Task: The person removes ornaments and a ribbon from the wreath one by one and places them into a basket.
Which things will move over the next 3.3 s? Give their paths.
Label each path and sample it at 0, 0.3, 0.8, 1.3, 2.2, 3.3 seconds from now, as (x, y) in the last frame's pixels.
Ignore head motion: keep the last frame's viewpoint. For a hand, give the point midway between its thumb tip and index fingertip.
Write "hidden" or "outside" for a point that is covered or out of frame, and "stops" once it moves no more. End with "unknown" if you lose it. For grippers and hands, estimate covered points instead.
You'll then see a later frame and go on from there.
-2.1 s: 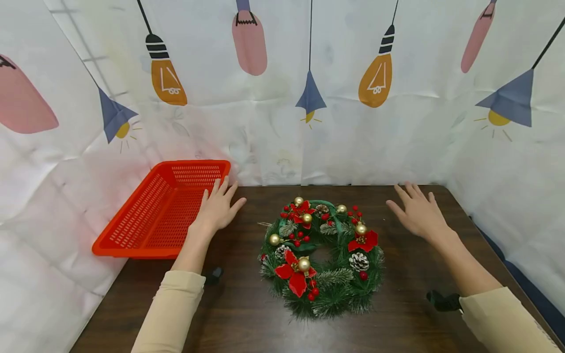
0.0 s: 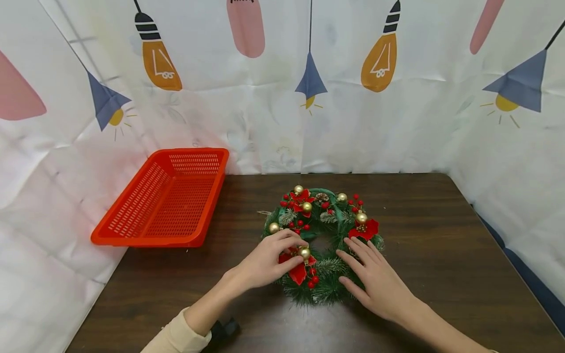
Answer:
small gold ball ornament: (305, 253) (305, 255) (302, 257) (300, 257) (306, 271) (291, 262)
left hand: (298, 256) (299, 258) (295, 261) (294, 261) (300, 279) (284, 267)

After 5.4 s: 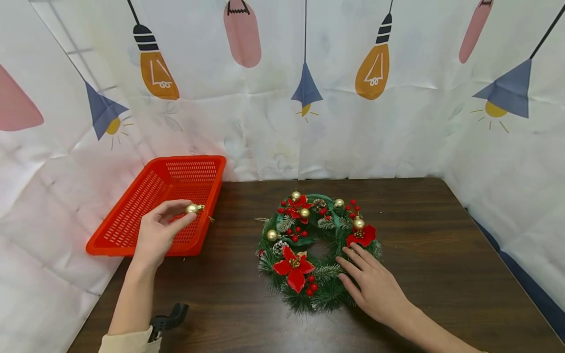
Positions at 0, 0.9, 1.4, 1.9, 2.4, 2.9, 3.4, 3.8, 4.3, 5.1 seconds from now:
small gold ball ornament: (192, 209) (174, 212) (159, 246) stops
left hand: (180, 211) (162, 213) (165, 213) (185, 212) (218, 219) (247, 233) (260, 238) (262, 238) (264, 237) (274, 235)

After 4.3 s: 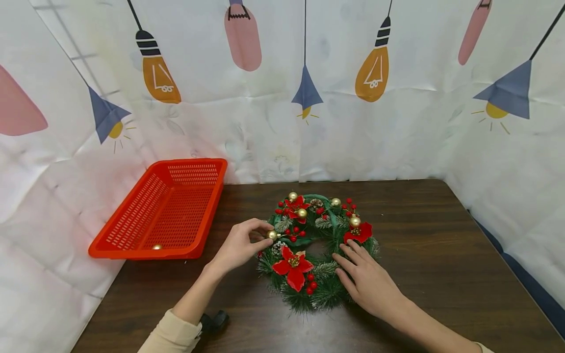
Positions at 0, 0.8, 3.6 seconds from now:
small gold ball ornament: (273, 235) (281, 233) (305, 229)
left hand: (264, 239) (275, 237) (299, 231)

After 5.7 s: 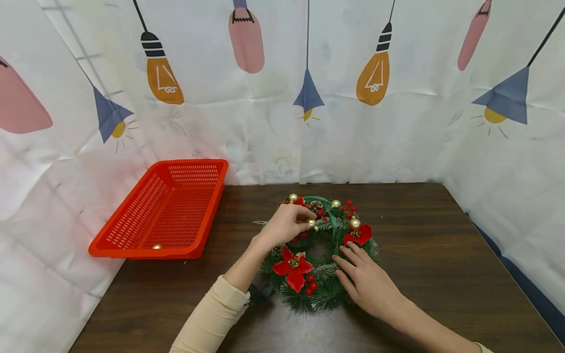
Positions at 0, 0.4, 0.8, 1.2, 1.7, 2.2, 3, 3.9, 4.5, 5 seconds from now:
small gold ball ornament: (312, 223) (306, 216) (289, 210) (269, 205) (246, 200) (220, 200) (190, 209) (174, 245) stops
left hand: (306, 224) (298, 216) (281, 210) (260, 206) (236, 200) (209, 199) (177, 208) (183, 208) (207, 210) (237, 216)

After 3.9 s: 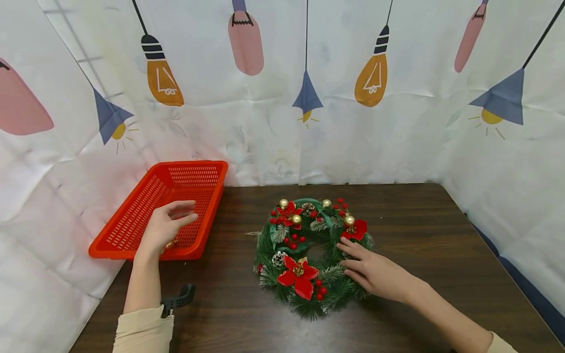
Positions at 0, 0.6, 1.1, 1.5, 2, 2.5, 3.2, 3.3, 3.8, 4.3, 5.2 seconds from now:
green Christmas wreath: (313, 256) (314, 249) (317, 250) (317, 249) (313, 246) (312, 245) (300, 249) stops
small gold ball ornament: (283, 203) (283, 203) (283, 203) (269, 215) (262, 225) (262, 233) (252, 261) (253, 261) (253, 259) (254, 259) (262, 263)
left hand: (183, 209) (206, 210) (236, 216) (244, 219) (250, 220) (256, 228) (251, 235) (249, 239) (244, 263) (246, 264) (254, 271)
right hand: (335, 272) (341, 240) (287, 272) (282, 276) (295, 278) (300, 274) (307, 268) stops

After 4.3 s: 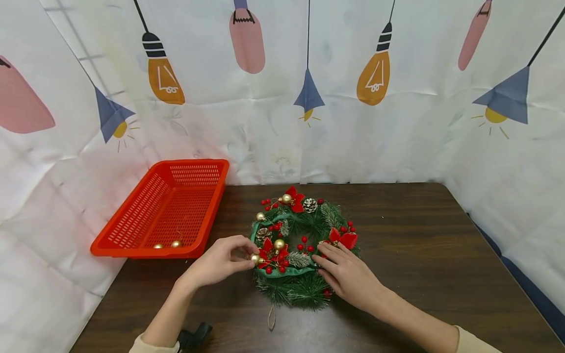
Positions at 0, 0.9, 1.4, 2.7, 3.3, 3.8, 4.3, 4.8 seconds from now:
small gold ball ornament: (255, 259) (263, 263) (273, 271) (257, 251) (247, 243) (231, 234) (222, 227) (204, 219)
left hand: (247, 263) (255, 270) (266, 277) (248, 256) (237, 247) (221, 237) (210, 230) (193, 220)

